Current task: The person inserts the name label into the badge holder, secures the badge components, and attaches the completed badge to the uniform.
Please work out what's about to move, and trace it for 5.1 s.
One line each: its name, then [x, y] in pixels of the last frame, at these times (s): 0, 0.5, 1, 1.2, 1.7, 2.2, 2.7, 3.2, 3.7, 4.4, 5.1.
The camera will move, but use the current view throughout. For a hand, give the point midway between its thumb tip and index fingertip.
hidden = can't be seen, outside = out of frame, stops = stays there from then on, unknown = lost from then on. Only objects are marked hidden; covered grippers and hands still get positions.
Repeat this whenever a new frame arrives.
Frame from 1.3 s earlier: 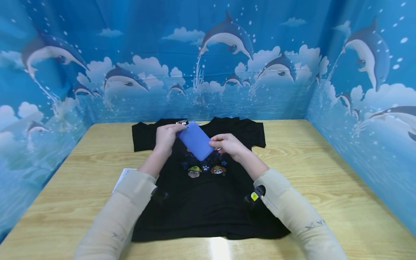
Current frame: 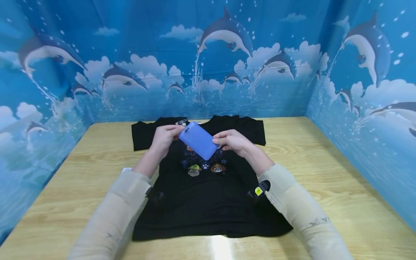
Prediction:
metal badge clip: [183, 123] [182, 126] [181, 129] [180, 129] [175, 133] [172, 145] [173, 167] [172, 172] [172, 173] stops
blue badge holder frame with clear window: [199, 142] [199, 140] [202, 140] [204, 139] [210, 142] [218, 146] [220, 149] [218, 151] [218, 158] [214, 158] [212, 159]
blue badge holder back plate: [199, 142] [199, 140] [202, 140] [204, 139] [210, 142] [218, 146] [219, 149] [217, 151] [217, 158] [213, 158] [212, 159]
left hand: [183, 127] [184, 133] [182, 132] [181, 133] [176, 135] [172, 148] [170, 170] [167, 172] [171, 165] [189, 155] [197, 159]
right hand: [212, 140] [212, 138] [214, 138] [217, 137] [222, 141] [230, 144] [233, 147] [231, 149] [229, 151] [224, 150] [222, 149]

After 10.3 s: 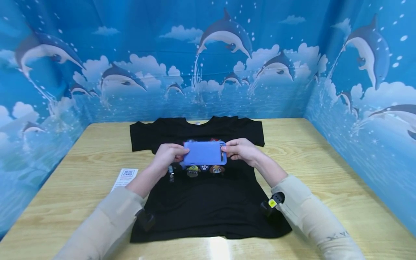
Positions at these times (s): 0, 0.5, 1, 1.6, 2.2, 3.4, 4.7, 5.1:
left hand: [188, 151] [188, 151] [188, 150] [188, 149] [187, 146] [183, 147] stops

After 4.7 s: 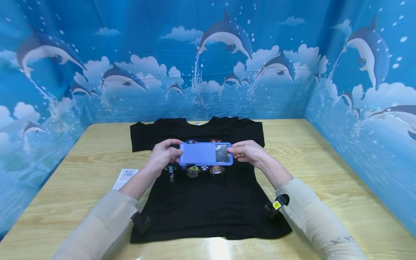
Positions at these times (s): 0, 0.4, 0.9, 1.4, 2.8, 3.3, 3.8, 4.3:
blue badge holder back plate: [198, 154] [197, 153] [197, 152] [196, 153] [174, 150] [169, 154] [168, 158] [168, 158]
left hand: [181, 147] [180, 147] [181, 146] [179, 146] [158, 145] [154, 148] [150, 150] [145, 153]
right hand: [227, 150] [227, 148] [227, 146] [226, 147] [235, 147] stops

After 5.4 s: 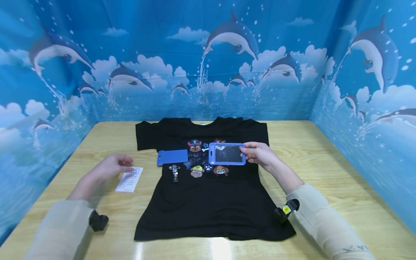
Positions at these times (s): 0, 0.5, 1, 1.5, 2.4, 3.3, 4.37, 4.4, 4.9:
white printed name label: [129, 180] [129, 180] [129, 180] [130, 180] [128, 178] [127, 179] [132, 174] [132, 174] [133, 163]
left hand: [133, 167] [132, 172] [131, 173] [131, 171] [127, 172] [126, 172] [125, 164] [125, 164] [125, 152]

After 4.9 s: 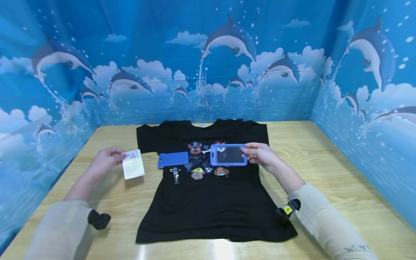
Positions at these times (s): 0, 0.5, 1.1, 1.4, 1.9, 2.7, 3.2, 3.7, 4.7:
white printed name label: [133, 165] [154, 155] [170, 152] [177, 148] [191, 146] [201, 147] [202, 149] [205, 151] [206, 153]
left hand: [126, 155] [144, 148] [160, 146] [166, 144] [179, 146] [188, 149] [191, 151] stops

